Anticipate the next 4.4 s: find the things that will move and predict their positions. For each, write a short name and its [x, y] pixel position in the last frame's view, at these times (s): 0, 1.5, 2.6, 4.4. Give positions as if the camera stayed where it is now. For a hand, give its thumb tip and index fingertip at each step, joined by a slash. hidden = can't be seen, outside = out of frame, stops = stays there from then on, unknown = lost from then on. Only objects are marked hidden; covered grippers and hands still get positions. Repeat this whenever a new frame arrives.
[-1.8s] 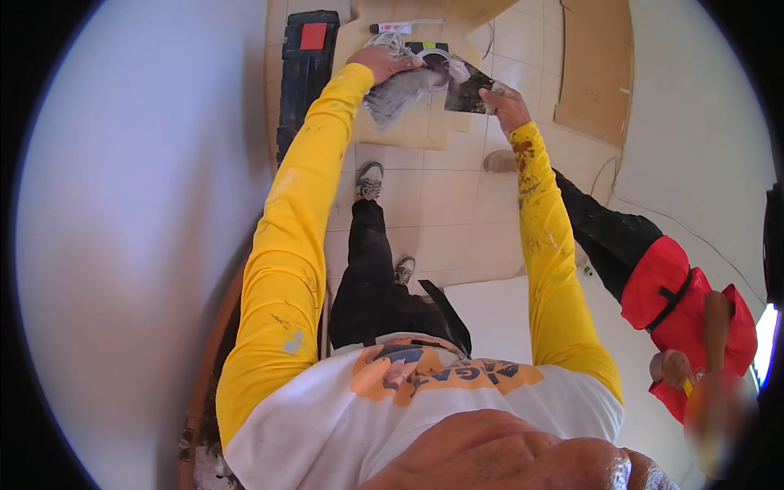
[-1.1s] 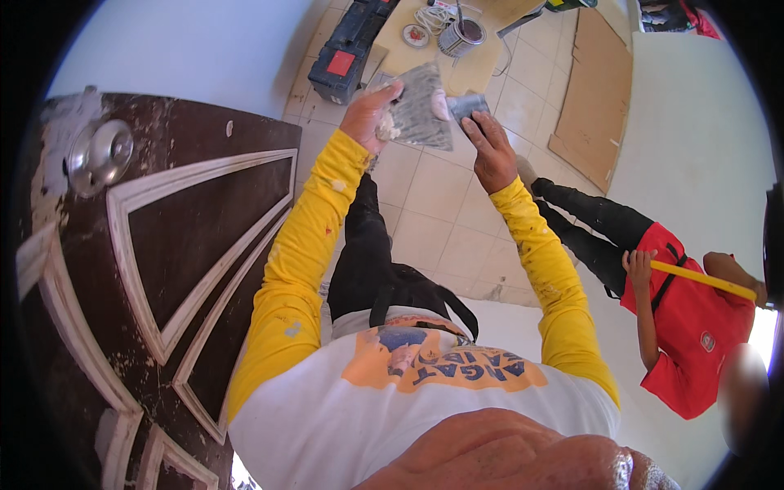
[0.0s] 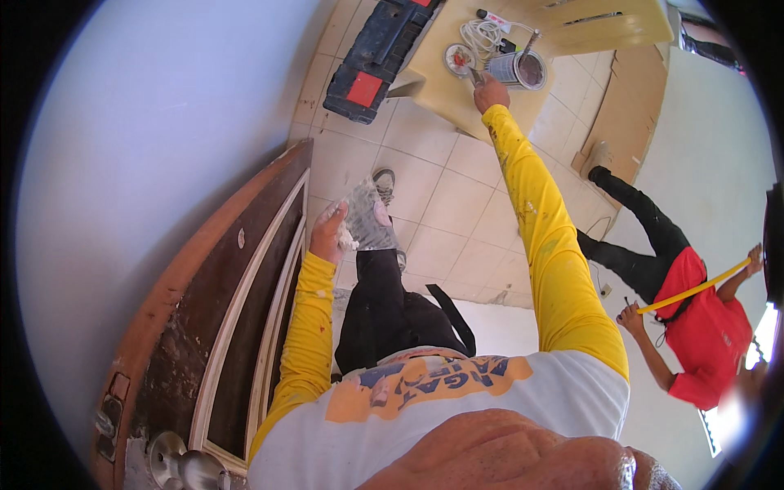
wide metal putty scraper with white-crusted grip: [368, 218] [517, 433] outside outside
wide dark metal putty scraper: [475, 77] [607, 435] outside outside
left hand: [341, 206]/[353, 201] [483, 461]/[509, 439] outside outside
right hand: [480, 83]/[478, 75] [614, 418]/[612, 441] outside outside

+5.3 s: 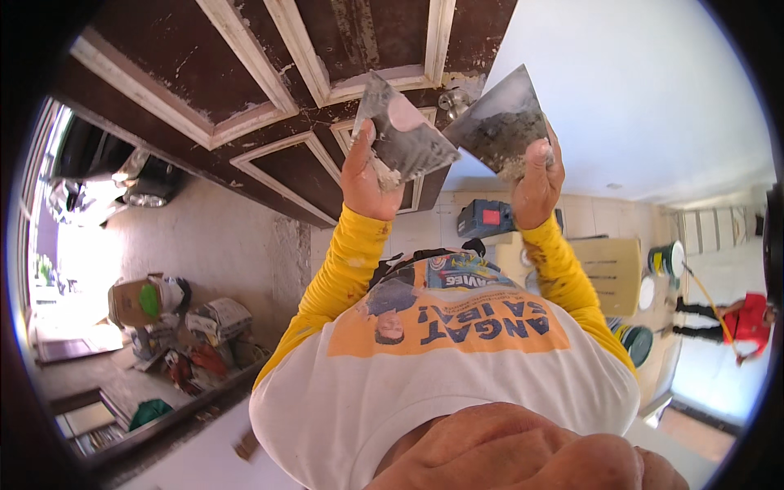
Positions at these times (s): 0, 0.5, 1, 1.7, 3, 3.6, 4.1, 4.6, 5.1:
wide metal putty scraper with white-crusted grip: [402, 135] [412, 126] [436, 182] [442, 165] [335, 179] [264, 202] [267, 207] [304, 187] [405, 168]
wide dark metal putty scraper: [505, 125] [478, 142] [507, 113] [487, 177] [377, 177] [302, 194] [302, 161] [375, 191] [508, 118]
left hand: [361, 129]/[381, 112] [391, 149]/[377, 116] [410, 161]/[421, 134] [417, 198]/[448, 171] [322, 203]/[317, 182] [249, 224]/[249, 199] [253, 228]/[247, 199] [318, 240]/[299, 190] [393, 190]/[399, 176]
right hand: [525, 146]/[520, 115] [503, 149]/[497, 132] [517, 101]/[506, 106] [478, 154]/[461, 152] [413, 206]/[384, 183] [340, 213]/[287, 200] [353, 183]/[304, 192] [393, 161]/[366, 151] [529, 137]/[513, 104]

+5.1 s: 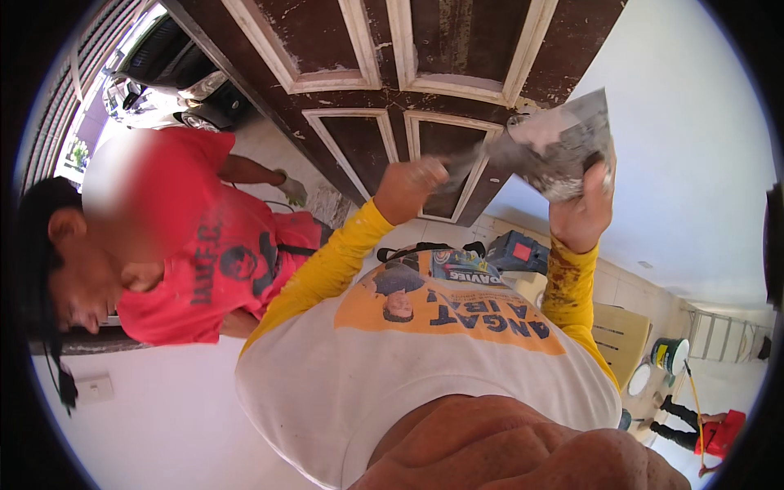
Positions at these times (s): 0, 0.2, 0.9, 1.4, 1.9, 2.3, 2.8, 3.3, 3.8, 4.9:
wide metal putty scraper with white-crusted grip: [459, 165] [453, 158] [387, 145] [325, 136] [306, 123] [308, 115] [358, 153] [353, 90] [347, 158] [346, 94]
wide dark metal putty scraper: [561, 147] [488, 163] [449, 181] [375, 147] [281, 144] [339, 146] [463, 122] [380, 168] [417, 160] [373, 143]
left hand: [442, 181]/[452, 170] [428, 140]/[452, 137] [349, 144]/[357, 124] [318, 166]/[317, 140] [291, 121]/[311, 109] [297, 112]/[315, 121] [354, 146]/[348, 161] [326, 103]/[342, 81] [332, 151]/[345, 145] [327, 94]/[354, 93]
right hand: [575, 169]/[570, 136] [496, 214]/[489, 179] [466, 180]/[458, 165] [372, 126]/[373, 116] [283, 187]/[265, 154] [332, 187]/[321, 160] [468, 118]/[481, 109] [396, 174]/[394, 158] [418, 174]/[435, 164] [378, 154]/[367, 121]

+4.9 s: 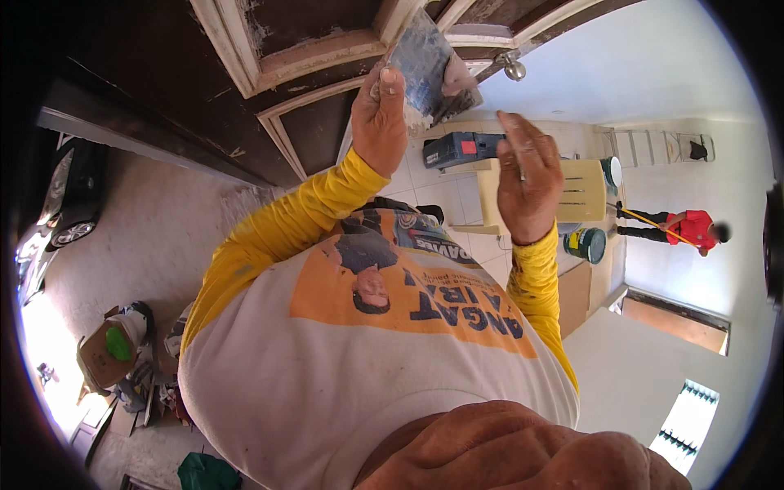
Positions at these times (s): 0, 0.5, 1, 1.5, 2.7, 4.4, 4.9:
wide metal putty scraper with white-crusted grip: [426, 76] [429, 74] [439, 89] [438, 90] [463, 108] [468, 108] [456, 74]
wide dark metal putty scraper: [508, 141] [500, 110] [494, 131] [516, 114] [547, 158] [531, 129] [499, 139]
left hand: [401, 81]/[417, 70] [415, 90]/[421, 66] [428, 88]/[431, 65] [427, 105]/[434, 75] [426, 81]/[458, 80] [425, 84]/[451, 71] [431, 99]/[452, 67]
right hand: [504, 148]/[497, 116] [512, 141]/[496, 107] [527, 158]/[509, 125] [538, 161]/[523, 126] [530, 212]/[557, 182] [524, 177]/[530, 147] [524, 152]/[518, 143]

